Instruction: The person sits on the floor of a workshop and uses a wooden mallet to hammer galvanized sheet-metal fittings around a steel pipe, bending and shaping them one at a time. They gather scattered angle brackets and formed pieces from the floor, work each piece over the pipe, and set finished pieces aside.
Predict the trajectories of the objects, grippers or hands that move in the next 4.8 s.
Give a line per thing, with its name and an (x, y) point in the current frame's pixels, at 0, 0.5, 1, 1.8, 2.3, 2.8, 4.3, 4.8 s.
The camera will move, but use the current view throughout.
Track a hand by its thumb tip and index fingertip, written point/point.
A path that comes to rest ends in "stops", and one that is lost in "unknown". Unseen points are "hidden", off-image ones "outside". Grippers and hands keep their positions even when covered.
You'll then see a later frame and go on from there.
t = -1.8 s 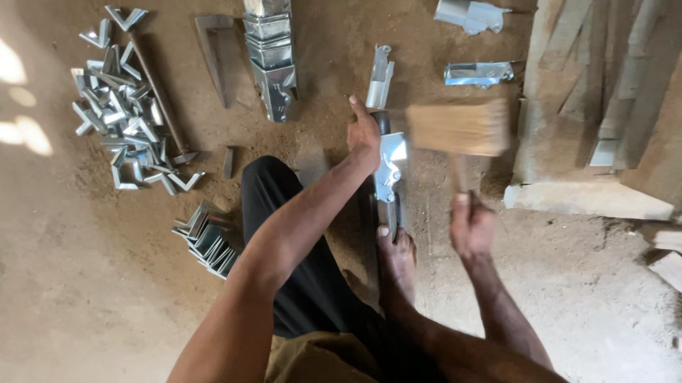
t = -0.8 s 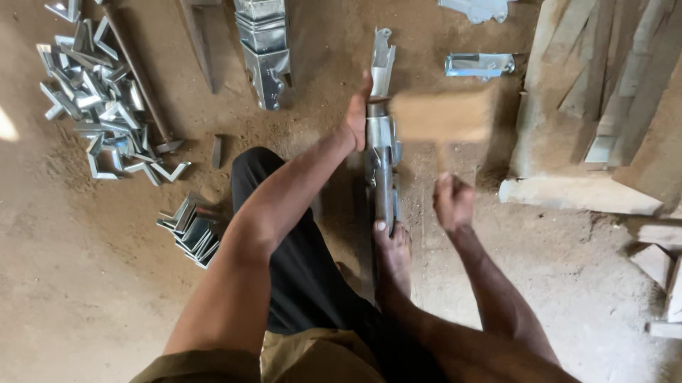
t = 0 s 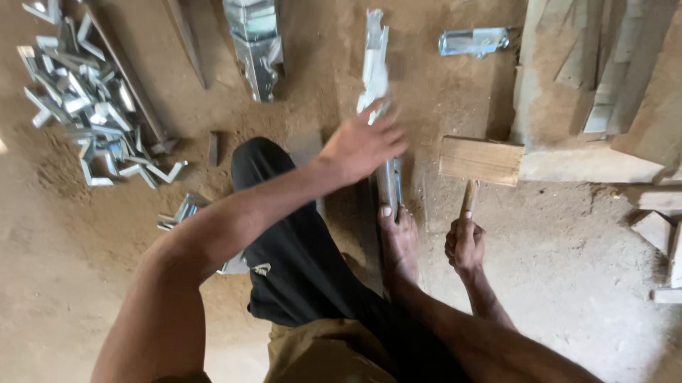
wooden mallet: (481, 162) (472, 160) (474, 151) (596, 240) (471, 135) (484, 156) (489, 153) (658, 284)
galvanized sheet-metal fitting: (374, 104) (373, 129) (386, 122) (383, 124) (382, 124) (382, 125) (379, 120) (382, 117)
left hand: (378, 130)/(399, 113) (381, 110)/(345, 94) (351, 88)/(366, 101) (341, 92)/(378, 109) (350, 88)/(401, 107) (355, 97)/(392, 107) (346, 95)/(399, 111) (355, 94)/(394, 109)
right hand: (470, 212)/(458, 236) (464, 210)/(454, 230) (464, 207)/(452, 226) (485, 242)/(471, 248) (453, 204)/(448, 223) (461, 203)/(455, 223) (458, 214)/(452, 228) (531, 243)/(510, 240)

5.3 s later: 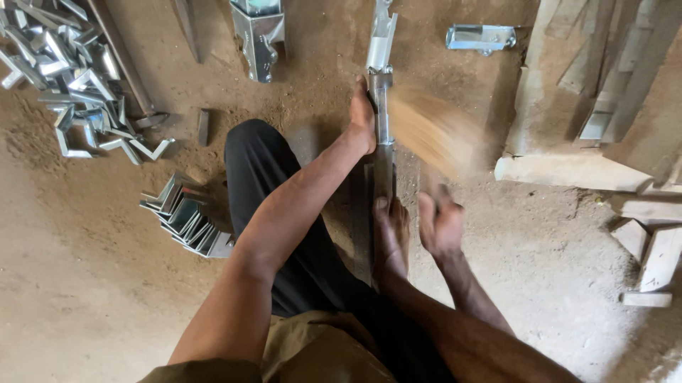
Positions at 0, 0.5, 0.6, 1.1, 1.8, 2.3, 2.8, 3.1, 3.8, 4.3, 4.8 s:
wooden mallet: (437, 133) (462, 189) (461, 191) (458, 189) (458, 189) (456, 184) (442, 161) (469, 144) (552, 118) (535, 189) (486, 88)
galvanized sheet-metal fitting: (380, 106) (392, 83) (395, 78) (410, 47) stops
galvanized sheet-metal fitting: hidden hidden hidden hidden (258, 42) (261, 37) (260, 48) (374, 136) (383, 133) (380, 128) (381, 118)
left hand: (356, 75)/(392, 88) (423, 155)/(412, 154) (406, 220)/(398, 207) (393, 231)/(397, 219) (385, 230)/(388, 210) (279, 25)/outside (261, 62)/(249, 42) (360, 126)/(343, 82) (338, 56)/(358, 87) (345, 50)/(391, 81) (360, 36)/(417, 77)
right hand: (435, 204)/(431, 206) (439, 240)/(442, 250) (436, 242)/(439, 253) (429, 238)/(430, 245) (429, 238)/(431, 244) (432, 239)/(437, 247) (435, 222)/(441, 228) (452, 200)/(450, 208) (484, 187)/(469, 192) (469, 177)/(452, 187) (454, 168)/(440, 177)

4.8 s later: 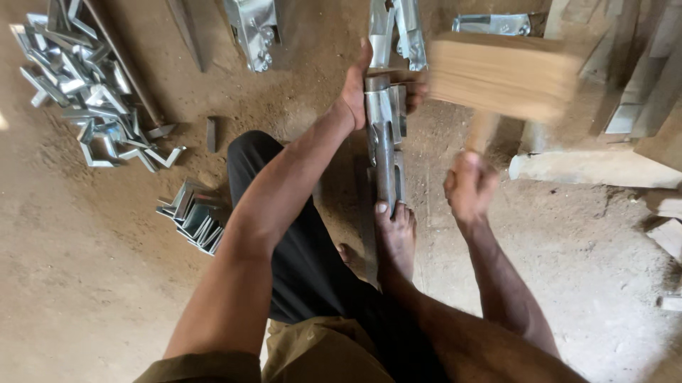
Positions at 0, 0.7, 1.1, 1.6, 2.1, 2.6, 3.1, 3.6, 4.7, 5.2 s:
wooden mallet: (499, 81) (491, 162) (488, 149) (533, 238) (543, 149) (449, 136) (536, 152) (625, 282) (430, 129) (465, 126)
galvanized sheet-metal fitting: (385, 119) (378, 53) (394, 107) (394, 106) (385, 112) (383, 110) (384, 113) (385, 108) (385, 106) (382, 62)
left hand: (360, 34)/(424, 72) (393, 132)/(389, 81) (353, 75)/(354, 78) (345, 78)/(370, 104) (360, 74)/(408, 94) (359, 76)/(408, 89) (352, 80)/(407, 96) (358, 78)/(389, 92) (366, 80)/(397, 96) (379, 30)/(398, 54)
right hand: (463, 168)/(450, 176) (473, 213)/(459, 235) (471, 209)/(461, 226) (474, 241)/(465, 226) (470, 208)/(456, 218) (455, 190)/(445, 206) (479, 223)/(469, 227) (537, 266)/(514, 256) (446, 206)/(438, 218) (443, 198)/(441, 209)

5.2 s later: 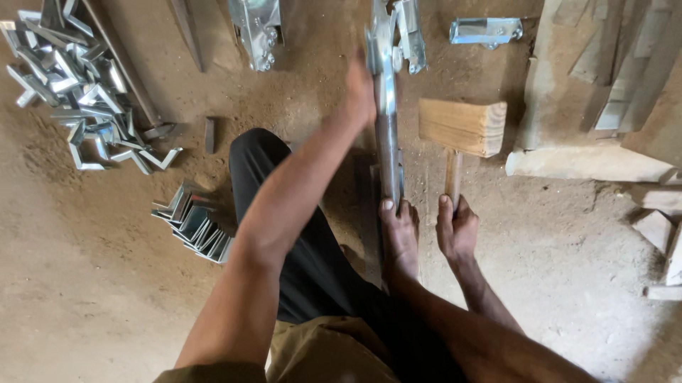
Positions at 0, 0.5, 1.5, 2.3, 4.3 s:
wooden mallet: (461, 128) (456, 174) (604, 240) (590, 117) hidden
galvanized sheet-metal fitting: (380, 66) hidden hidden outside outside
galvanized sheet-metal fitting: (257, 34) (259, 23) (392, 141) (382, 127) (387, 93)
left hand: (379, 34)/(397, 58) (272, 30)/outside (347, 65)/(362, 86) (346, 40)/(390, 70) unknown
right hand: (441, 198)/(440, 210) (443, 229)/(452, 245) (516, 242)/(500, 216) (501, 185)/(480, 184) (448, 129)/(448, 130)

